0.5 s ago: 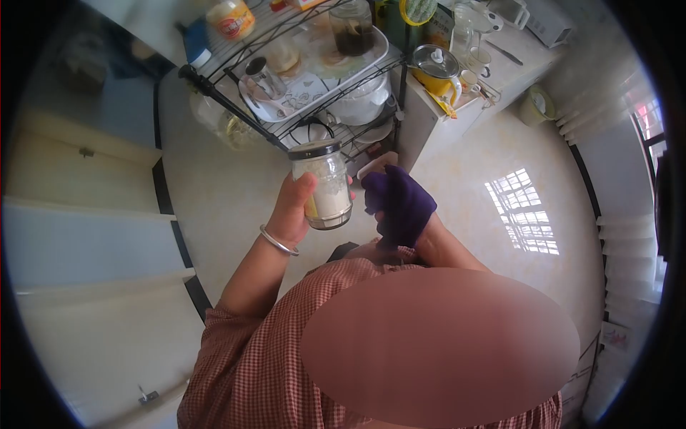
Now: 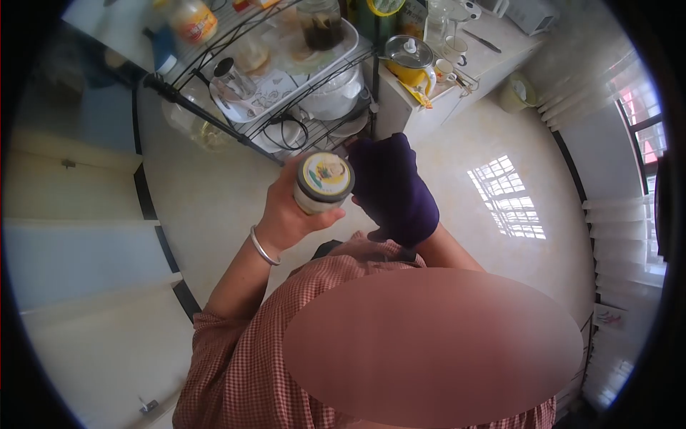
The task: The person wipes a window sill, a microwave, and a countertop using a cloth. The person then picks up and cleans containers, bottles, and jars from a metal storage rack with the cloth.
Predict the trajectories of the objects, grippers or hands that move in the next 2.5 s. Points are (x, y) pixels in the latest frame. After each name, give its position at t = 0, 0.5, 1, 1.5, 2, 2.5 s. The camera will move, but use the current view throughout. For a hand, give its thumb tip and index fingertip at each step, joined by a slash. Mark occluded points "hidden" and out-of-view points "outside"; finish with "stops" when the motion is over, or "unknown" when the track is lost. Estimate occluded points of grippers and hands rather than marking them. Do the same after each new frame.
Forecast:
glass jar of white powder: (323, 186) (381, 260) (391, 284) (386, 240) (379, 198) (353, 258)
purple cloth: (391, 190) (407, 213) (413, 241) (416, 228) (415, 202) (392, 241)
left hand: (343, 218)/(321, 161) (383, 285)/(387, 228) (391, 305)/(405, 246) (407, 265)/(401, 213) (387, 221)/(391, 197) (354, 267)/(396, 228)
right hand: (366, 194)/(354, 170) (377, 229)/(366, 215) (382, 267)/(369, 244) (390, 231)/(385, 207) (379, 212)/(387, 172) (364, 258)/(342, 208)

